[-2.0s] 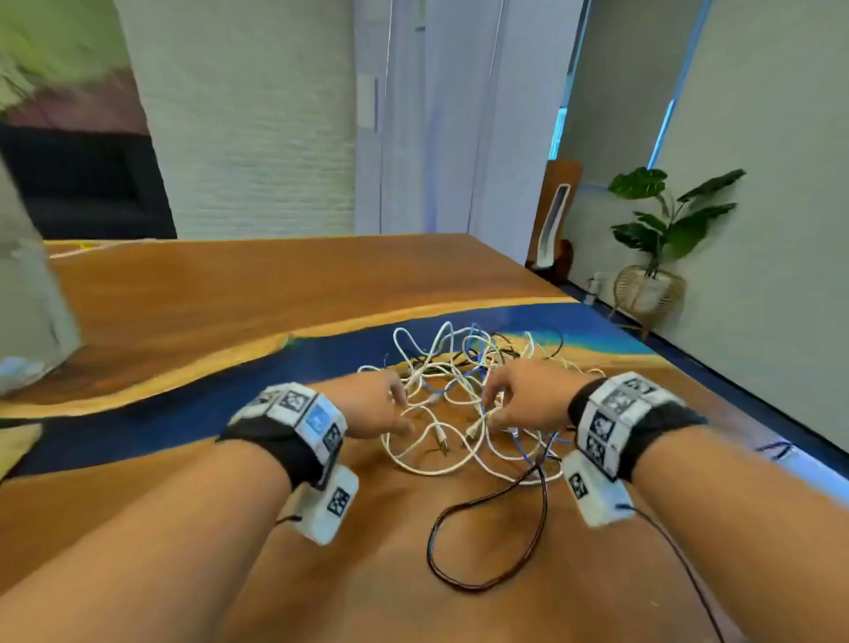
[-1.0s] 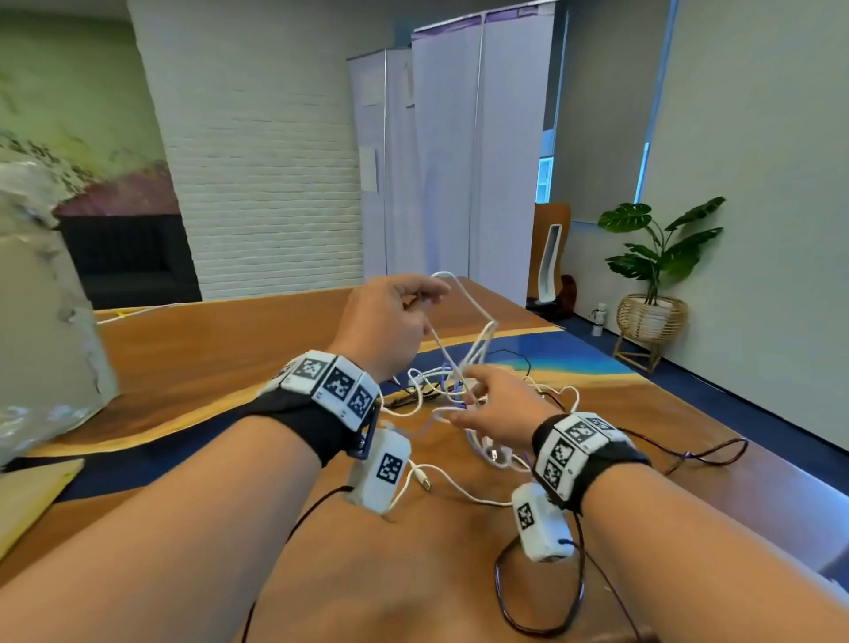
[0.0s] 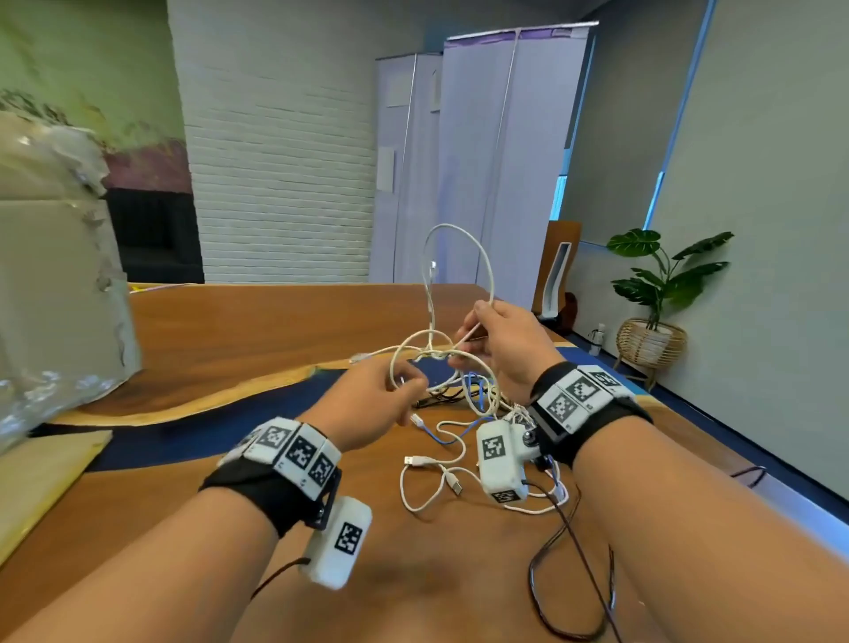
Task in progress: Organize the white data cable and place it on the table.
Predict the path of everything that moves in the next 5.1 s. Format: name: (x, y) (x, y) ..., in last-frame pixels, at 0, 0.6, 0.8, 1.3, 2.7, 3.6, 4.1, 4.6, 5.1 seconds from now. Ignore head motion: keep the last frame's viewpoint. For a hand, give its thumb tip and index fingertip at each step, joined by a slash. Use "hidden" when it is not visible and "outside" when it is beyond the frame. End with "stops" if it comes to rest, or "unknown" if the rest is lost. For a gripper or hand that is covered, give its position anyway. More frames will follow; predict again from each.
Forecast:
white data cable with clear plugs: (448, 318) (436, 380) (407, 358) (378, 388) (378, 388) (330, 343) (343, 351) (356, 349) (387, 367)
left hand: (426, 378)/(427, 388) (382, 393)/(380, 364) (365, 373)/(375, 368) (328, 395)/(329, 401) (357, 392)/(352, 400) (296, 353)/(304, 369) (318, 353)/(321, 374) (355, 357)/(356, 393) (322, 349)/(322, 375)
right hand: (479, 304)/(465, 326) (460, 362)/(451, 371) (433, 344)/(419, 350) (377, 382)/(360, 382) (398, 381)/(384, 379) (434, 364)/(425, 362) (415, 377)/(407, 374) (370, 384)/(363, 365) (414, 371)/(402, 375)

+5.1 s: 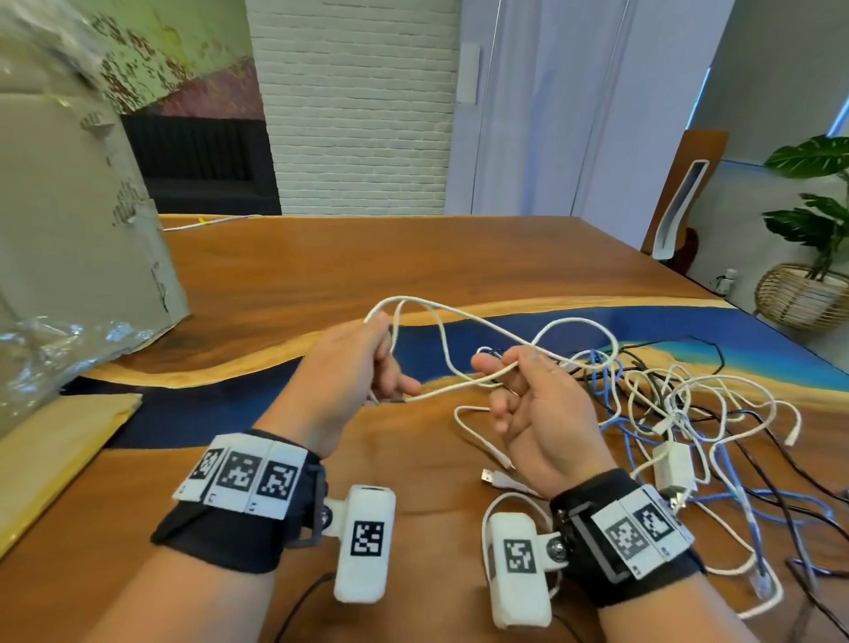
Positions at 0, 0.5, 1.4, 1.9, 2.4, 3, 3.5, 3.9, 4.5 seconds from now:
white data cable with clear plugs: (478, 347) (462, 402) (472, 373) (436, 337) (427, 306) (512, 320) (381, 298) (347, 301) (314, 275)
left hand: (379, 315)/(377, 358) (388, 309)/(412, 330) (489, 427)/(519, 423) (347, 302)/(353, 336) (403, 308)/(420, 337) (420, 322)/(433, 339) (277, 240)/(296, 259) (359, 288)/(351, 328) (252, 209)/(284, 194)
right hand: (518, 352)/(500, 360) (541, 338)/(547, 310) (519, 346)/(470, 336) (529, 360)/(539, 376) (450, 389)/(441, 342) (538, 338)/(509, 326) (524, 298)/(497, 287) (368, 296)/(329, 288) (351, 323)/(325, 339)

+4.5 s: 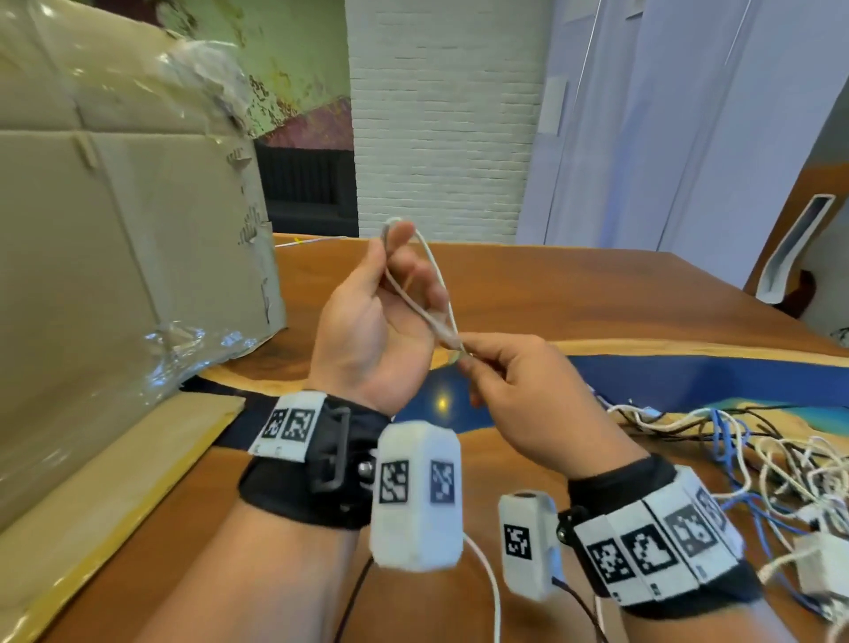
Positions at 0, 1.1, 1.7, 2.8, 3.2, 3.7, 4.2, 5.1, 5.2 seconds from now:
white data cable with clear plugs: (431, 305) (372, 437) (432, 527) (433, 525) (420, 497) (417, 486) (439, 487) (445, 451) (428, 422)
left hand: (381, 239)/(414, 226) (322, 375)/(338, 383) (432, 464)/(435, 506) (397, 414)/(410, 428) (384, 401)/(407, 413) (377, 392)/(401, 410) (376, 402)/(389, 422) (343, 383)/(368, 397) (340, 388)/(363, 403)
right hand: (459, 354)/(434, 369) (403, 416)/(385, 422) (427, 498)/(437, 514) (471, 463)/(438, 469) (433, 497)/(406, 539) (424, 513)/(428, 544) (459, 483)/(433, 408) (474, 480)/(443, 449) (496, 455)/(463, 432)

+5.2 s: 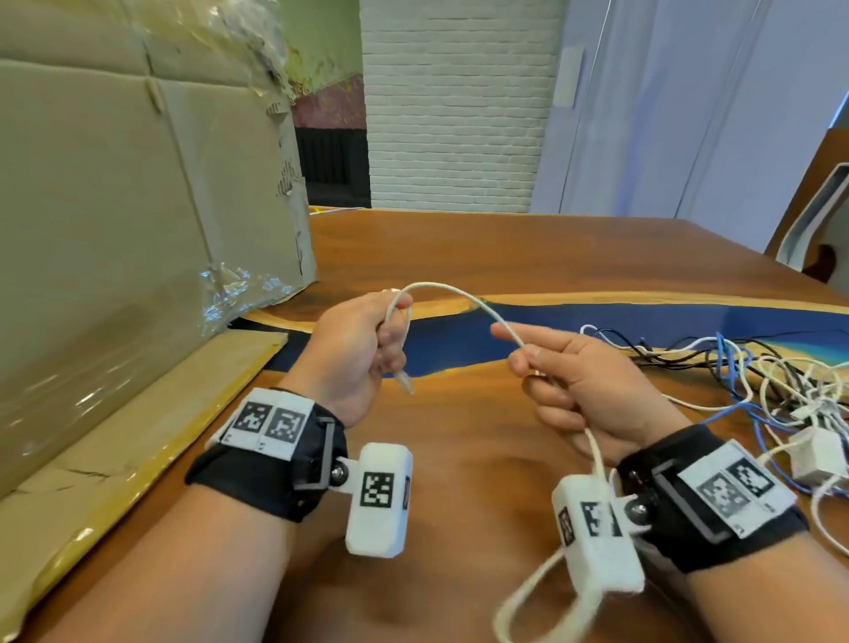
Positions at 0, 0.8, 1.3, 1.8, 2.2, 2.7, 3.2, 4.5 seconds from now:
white data cable with clear plugs: (464, 325) (439, 367) (568, 370) (533, 344) (539, 299) (533, 317) (482, 337) (443, 369)
left hand: (386, 297)/(408, 307) (424, 304)/(450, 306) (483, 338)/(489, 404) (420, 290)/(434, 323) (456, 314)/(441, 353) (459, 308)/(454, 354) (441, 308)/(444, 347) (446, 328)/(462, 343)
right hand: (523, 354)/(494, 335) (468, 405)/(456, 438) (538, 347)/(518, 337) (530, 350)/(507, 316) (639, 284)/(594, 308) (565, 308)/(583, 302) (545, 340)/(535, 303) (457, 407)/(456, 447)

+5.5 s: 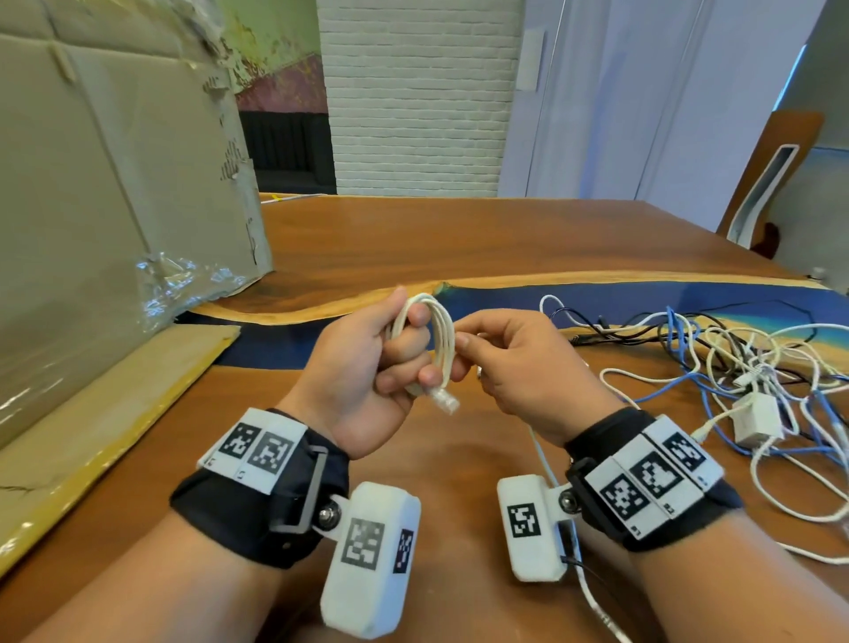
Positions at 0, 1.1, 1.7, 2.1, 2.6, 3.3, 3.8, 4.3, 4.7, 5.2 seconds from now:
white data cable with clear plugs: (427, 345) (431, 362) (431, 378) (430, 359) (426, 346) (426, 350) (415, 345) (418, 347) (409, 339) (415, 343)
left hand: (404, 285)/(424, 318) (438, 362)/(441, 393) (435, 330)/(422, 383) (421, 306)/(416, 355) (406, 298)/(415, 348) (402, 288)/(416, 344) (396, 279)/(393, 341) (398, 279)/(396, 328) (382, 278)/(400, 319) (386, 274)/(401, 332)
right hand: (458, 332)/(436, 344) (437, 399)/(453, 413) (457, 341)/(444, 341) (446, 350)/(416, 355) (423, 352)/(419, 348) (434, 354)/(442, 319) (451, 328)/(444, 314) (456, 333)/(447, 337) (440, 350)/(405, 336) (424, 343)/(437, 323)

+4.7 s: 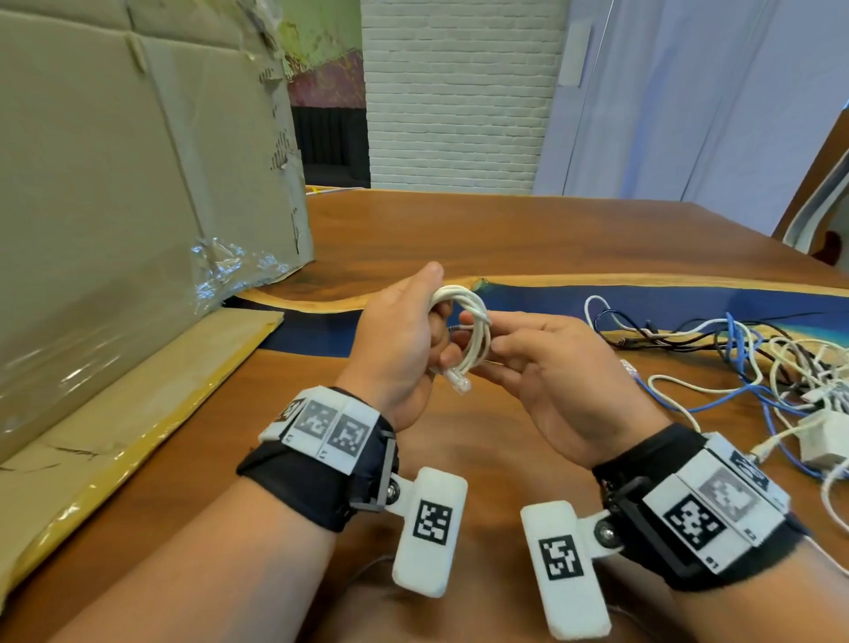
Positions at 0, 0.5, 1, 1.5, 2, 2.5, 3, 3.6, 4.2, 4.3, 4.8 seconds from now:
white data cable with clear plugs: (460, 331) (466, 336) (478, 349) (472, 322) (458, 301) (457, 296) (466, 293) (481, 299) (489, 303) (489, 303) (476, 302)
left hand: (435, 268)/(453, 310) (439, 265)/(451, 324) (458, 277)/(474, 334) (443, 271)/(446, 311) (408, 246)/(427, 289) (405, 254)/(432, 291) (459, 273)/(466, 286) (465, 293)/(477, 297) (472, 293)/(478, 310) (472, 291)/(480, 307) (449, 285)/(460, 294)
right hand: (491, 344)/(457, 328) (475, 337)/(489, 317) (452, 377)/(480, 343) (505, 324)/(504, 302) (500, 327)/(488, 315) (475, 333)/(467, 321) (471, 332)/(481, 311) (498, 326)/(516, 295) (508, 336)/(499, 298) (510, 333)/(498, 297) (505, 331)/(499, 287)

